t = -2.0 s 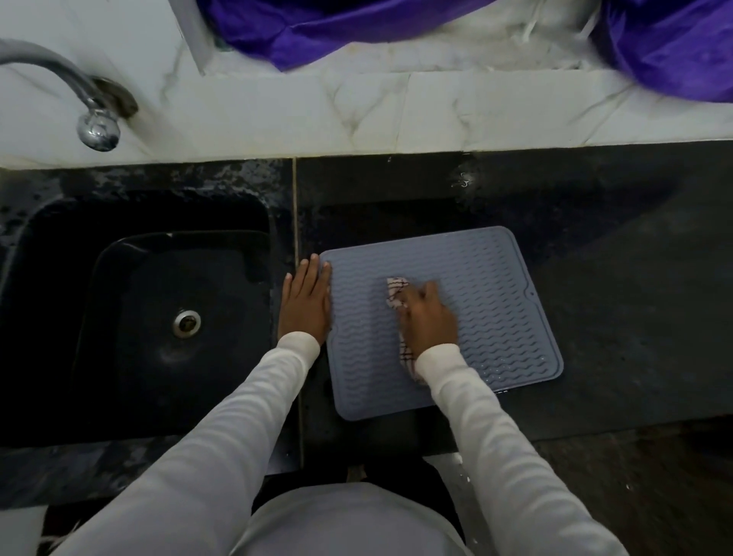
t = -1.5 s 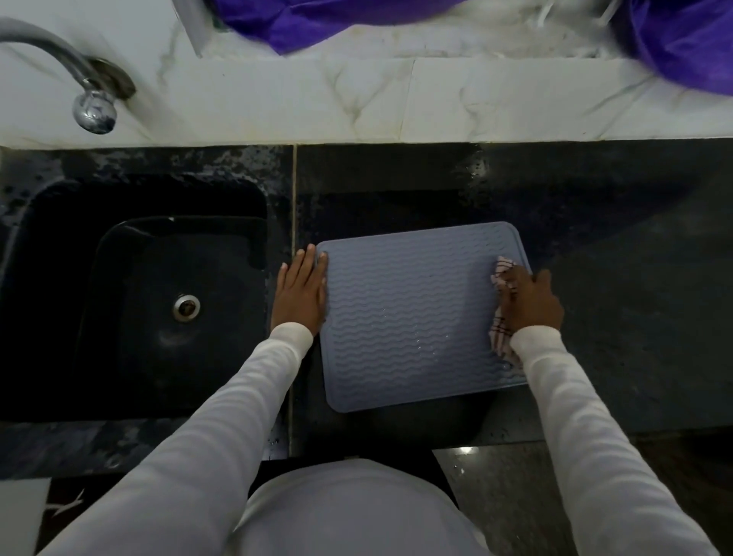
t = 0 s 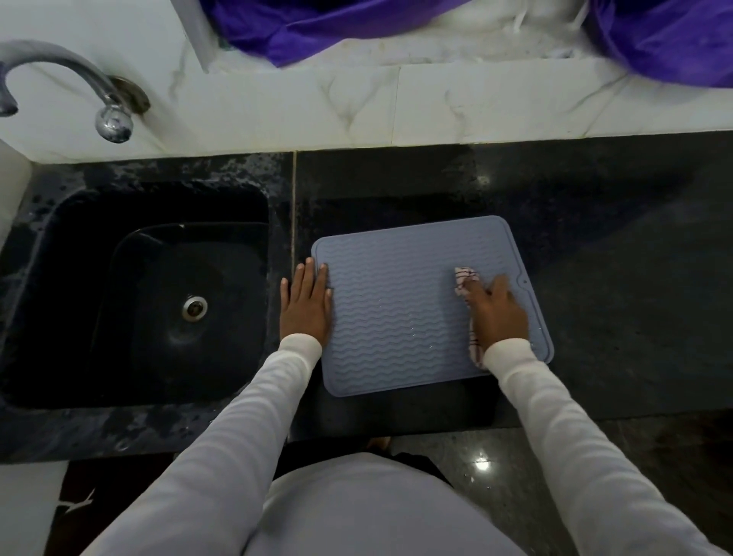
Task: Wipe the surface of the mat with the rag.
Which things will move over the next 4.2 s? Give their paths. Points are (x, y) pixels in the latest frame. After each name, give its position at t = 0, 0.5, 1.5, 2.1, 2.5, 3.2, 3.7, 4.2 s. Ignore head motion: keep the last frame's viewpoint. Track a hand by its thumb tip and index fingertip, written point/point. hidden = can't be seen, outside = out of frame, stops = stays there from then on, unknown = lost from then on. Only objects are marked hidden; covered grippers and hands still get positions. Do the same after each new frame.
checkered rag: (473, 307) (515, 298) (415, 281) (506, 274) (361, 314) (482, 326) (499, 322) (348, 327)
right hand: (461, 286)/(477, 290) (510, 282)/(521, 281) (405, 268)/(416, 260) (505, 244)/(522, 261) (354, 294)/(354, 285) (481, 308)/(486, 297) (499, 292)/(516, 290) (343, 325)/(352, 322)

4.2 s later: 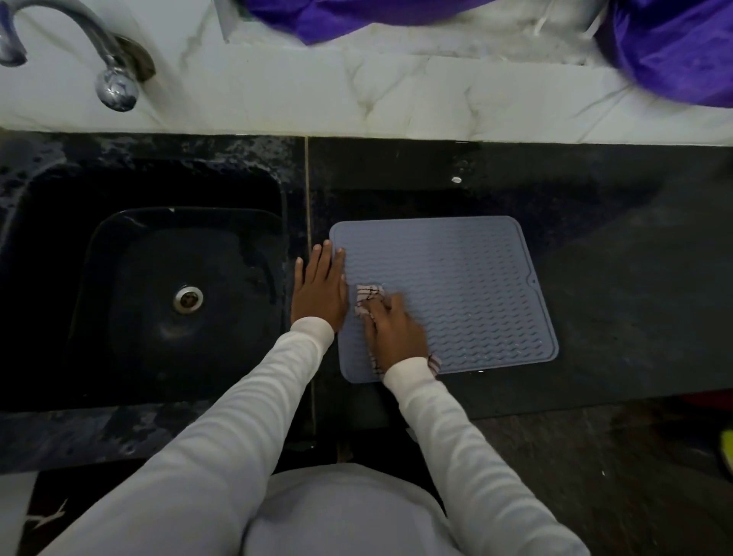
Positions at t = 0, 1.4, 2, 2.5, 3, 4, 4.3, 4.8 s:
checkered rag: (372, 319) (402, 328) (470, 331) (531, 326) (376, 339) (507, 330) (367, 336) (456, 344)
left hand: (340, 276)/(336, 247) (351, 280)/(341, 255) (347, 289)/(342, 263) stops
right hand: (368, 317)/(374, 314) (395, 310)/(394, 298) (465, 318)/(470, 306) (532, 304)/(540, 296) (370, 342)/(372, 334) (507, 300)/(519, 295) (364, 338)/(367, 330) (453, 327)/(459, 318)

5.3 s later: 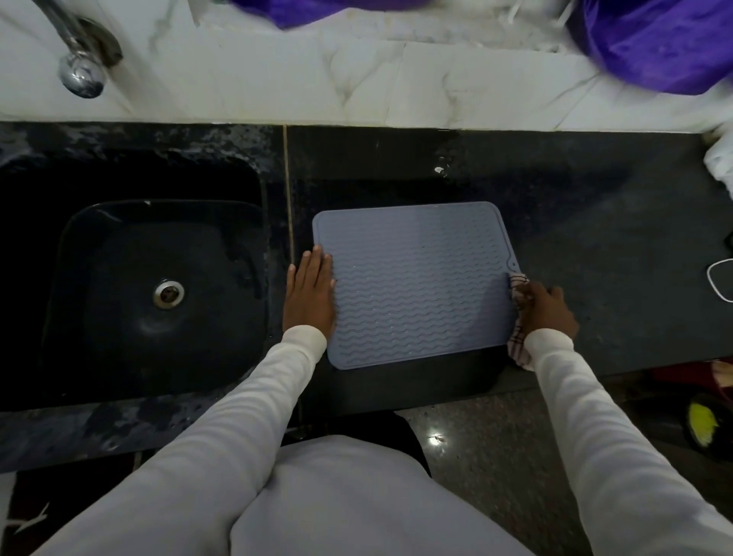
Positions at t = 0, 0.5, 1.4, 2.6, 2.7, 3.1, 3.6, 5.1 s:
checkered rag: (519, 316) (433, 315) (460, 328) (363, 340) (362, 338) (423, 333) (494, 328) (450, 337)
left hand: (327, 280)/(323, 252) (329, 280)/(323, 251) (329, 280)/(325, 253) (331, 291)/(322, 263) stops
right hand: (527, 299)/(528, 294) (433, 294)/(433, 288) (456, 317)/(459, 307) (356, 342)/(351, 322) (363, 360)/(361, 330) (420, 325)/(417, 300) (492, 315)/(498, 301) (445, 337)/(446, 322)

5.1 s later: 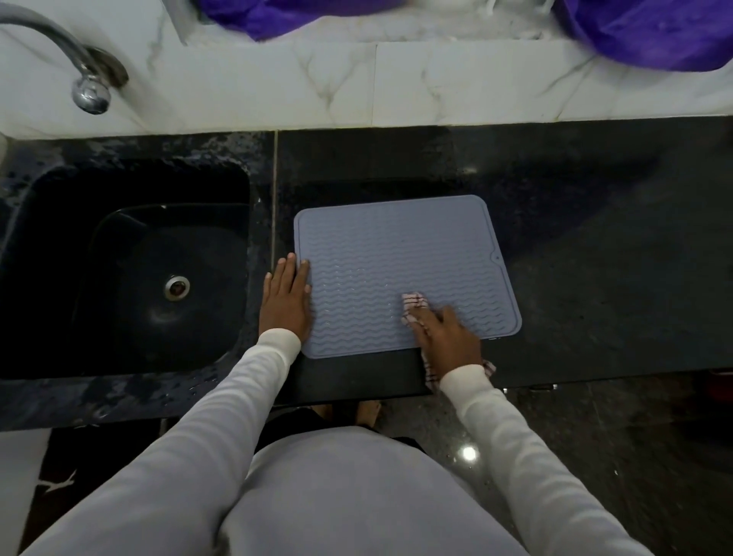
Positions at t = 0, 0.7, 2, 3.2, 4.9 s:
checkered rag: (421, 330) (491, 325) (516, 329) (496, 330) (493, 285)
right hand: (416, 330)/(419, 315) (485, 307)/(494, 296) (509, 321)/(514, 307) (493, 326)/(501, 308) (489, 275)/(499, 264)

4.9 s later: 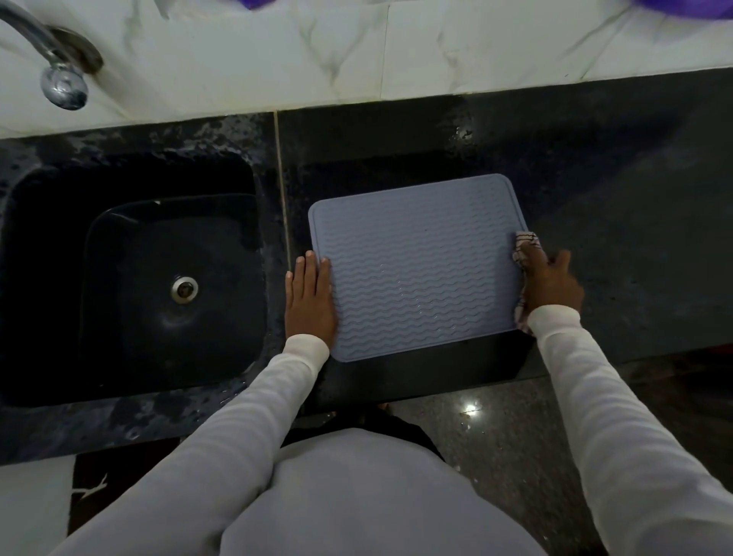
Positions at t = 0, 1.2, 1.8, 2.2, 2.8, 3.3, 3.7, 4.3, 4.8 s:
checkered rag: (525, 273) (454, 244) (487, 215) (333, 216) (486, 200) (443, 196) (358, 284) (497, 279) (389, 283)
left hand: (328, 290)/(319, 258) (327, 258)/(320, 229) (331, 255)/(323, 227) (332, 255)/(317, 220) (318, 249)/(311, 214) (319, 243)/(314, 207) (329, 279)/(323, 252) (330, 270)/(320, 241) (329, 269)/(321, 239)
right hand: (520, 263)/(530, 250) (444, 251)/(456, 221) (476, 203)/(493, 208) (335, 227)/(328, 204) (471, 182)/(492, 188) (441, 185)/(444, 176) (357, 289)/(357, 257) (487, 250)/(509, 269) (386, 278)/(392, 260)

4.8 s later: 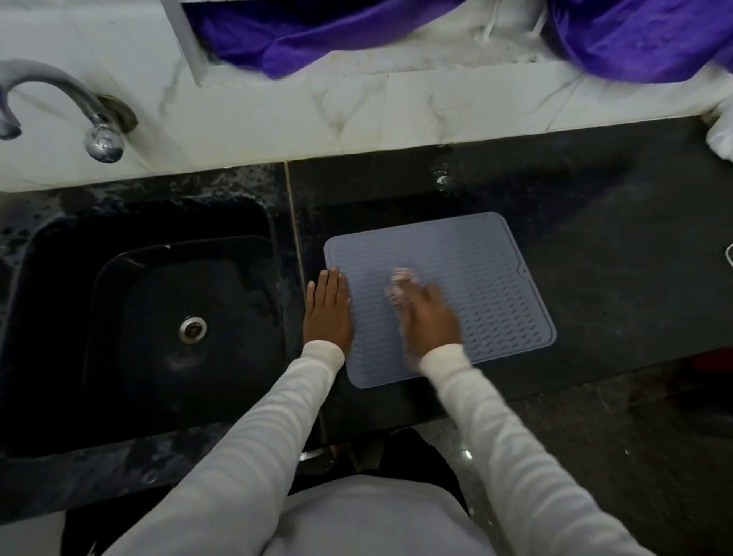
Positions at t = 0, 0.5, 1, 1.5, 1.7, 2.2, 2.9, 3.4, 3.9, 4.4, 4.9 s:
checkered rag: (403, 307) (431, 317) (525, 301) (415, 305) (376, 327) (493, 303) (411, 309) (451, 310) (529, 296) (383, 326) (469, 320)
right hand: (401, 303)/(404, 286) (441, 354)/(432, 289) (522, 299)/(525, 277) (426, 308)/(421, 285) (387, 345)/(372, 313) (493, 296)/(494, 277) (409, 309)/(408, 292) (463, 338)/(450, 285) (522, 288)/(533, 276) (386, 335)/(382, 307) (479, 350)/(468, 296)

